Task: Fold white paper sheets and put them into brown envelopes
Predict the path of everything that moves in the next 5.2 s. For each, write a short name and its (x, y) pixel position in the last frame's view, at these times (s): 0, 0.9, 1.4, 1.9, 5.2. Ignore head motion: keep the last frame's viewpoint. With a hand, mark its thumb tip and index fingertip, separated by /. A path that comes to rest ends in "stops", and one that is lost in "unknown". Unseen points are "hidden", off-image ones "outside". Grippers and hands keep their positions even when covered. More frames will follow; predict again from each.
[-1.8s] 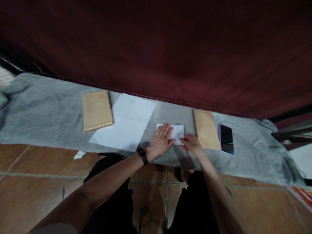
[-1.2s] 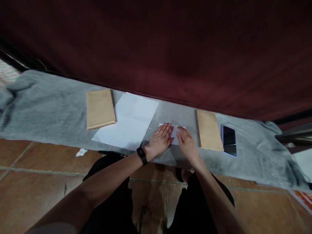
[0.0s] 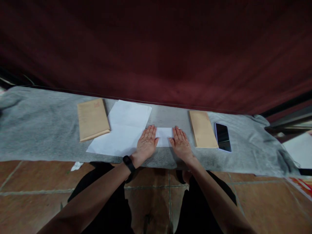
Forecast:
stack of brown envelopes: (93, 119) hidden hidden hidden (102, 125)

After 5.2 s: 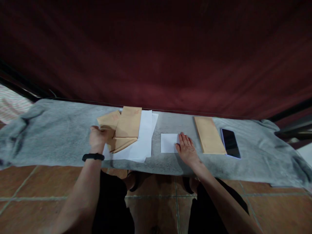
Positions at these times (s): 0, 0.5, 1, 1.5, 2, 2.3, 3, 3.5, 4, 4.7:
white paper sheets: (142, 138) (142, 138) (142, 138) (142, 138) (146, 133) (147, 133) (147, 133) (146, 136) (147, 137) (144, 144)
left hand: (106, 131)/(103, 129) (173, 150)/(174, 138) (174, 150)/(169, 138) (165, 145)/(161, 135) (151, 138)/(148, 134) (149, 136)/(148, 136) (145, 138)/(145, 136) (140, 136)/(141, 128) (151, 136)/(150, 131) (170, 148)/(172, 137)
right hand: (177, 145)/(179, 136) (175, 146)/(174, 137) (176, 146)/(177, 136) (177, 146)/(181, 136) (177, 146)/(180, 136) (177, 146)/(181, 136) (177, 146)/(180, 136) (177, 146)/(180, 136) (175, 147)/(177, 137) (171, 143)/(172, 136)

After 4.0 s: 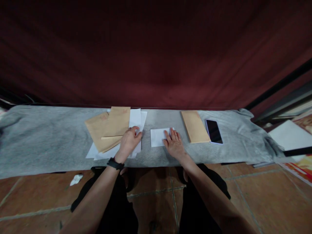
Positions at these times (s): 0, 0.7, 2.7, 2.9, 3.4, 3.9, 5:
brown envelope: (117, 122) (117, 122) (128, 114) (135, 117) (143, 123) (150, 127) (155, 139)
white paper sheets: (132, 131) (125, 124) stops
left hand: (141, 133)/(140, 128) (160, 142)/(161, 132) (129, 125)/(124, 122) (148, 130)/(145, 126) (154, 135)/(152, 132) (158, 139)/(159, 140) (157, 151)/(163, 130)
right hand: (165, 141)/(166, 132) (160, 138)/(161, 131) (162, 137)/(161, 132) (161, 131)/(160, 127) (161, 132)/(159, 130) (161, 131)/(161, 130) (167, 132)/(167, 133)

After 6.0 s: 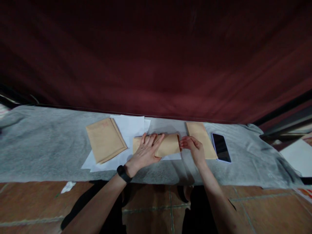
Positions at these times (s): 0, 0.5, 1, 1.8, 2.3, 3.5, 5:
folded white paper: (170, 157) (170, 157) (170, 157) (170, 157) (168, 150) (179, 136) (181, 142)
brown envelope: (158, 146) (161, 150) (162, 150) (159, 152) (143, 141) (140, 141) (151, 141)
left hand: (161, 157)/(164, 135) (160, 163)/(170, 143) (158, 160)/(165, 139) (158, 161)/(169, 143) (144, 150)/(147, 129) (142, 151)/(143, 128) (153, 152)/(156, 131)
right hand: (186, 138)/(182, 138) (173, 153)/(169, 148) unknown

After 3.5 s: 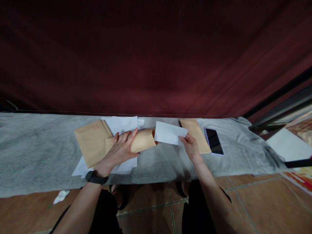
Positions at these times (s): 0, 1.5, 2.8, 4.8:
folded white paper: (171, 134) (169, 141) (169, 138) hidden
brown envelope: (134, 142) (145, 141) (148, 141) (152, 134)
left hand: (137, 152)/(136, 129) (148, 152)/(149, 130) (150, 152)/(153, 131) (154, 142)/(153, 140)
right hand: (180, 137)/(179, 136) (169, 140)/(168, 145) (167, 141)/(168, 147) (172, 139)/(175, 133)

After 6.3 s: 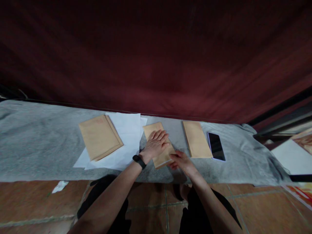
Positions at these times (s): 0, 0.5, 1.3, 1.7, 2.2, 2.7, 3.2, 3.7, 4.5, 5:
left hand: (170, 145)/(171, 138) (164, 138)/(164, 128) (173, 165)/(173, 151) (175, 182)/(173, 163) (161, 170)/(166, 164) (160, 169)/(166, 164) (158, 166)/(164, 163) (157, 167)/(163, 165) (156, 165)/(161, 163) (159, 163)/(162, 161)
right hand: (168, 156)/(169, 157) (167, 157)/(169, 161) (179, 150)/(180, 156) (164, 154)/(159, 150) (163, 156)/(159, 149) (169, 145)/(170, 144) (173, 147)/(172, 144) (162, 145)/(161, 137) (156, 147)/(151, 145) (168, 165)/(164, 159)

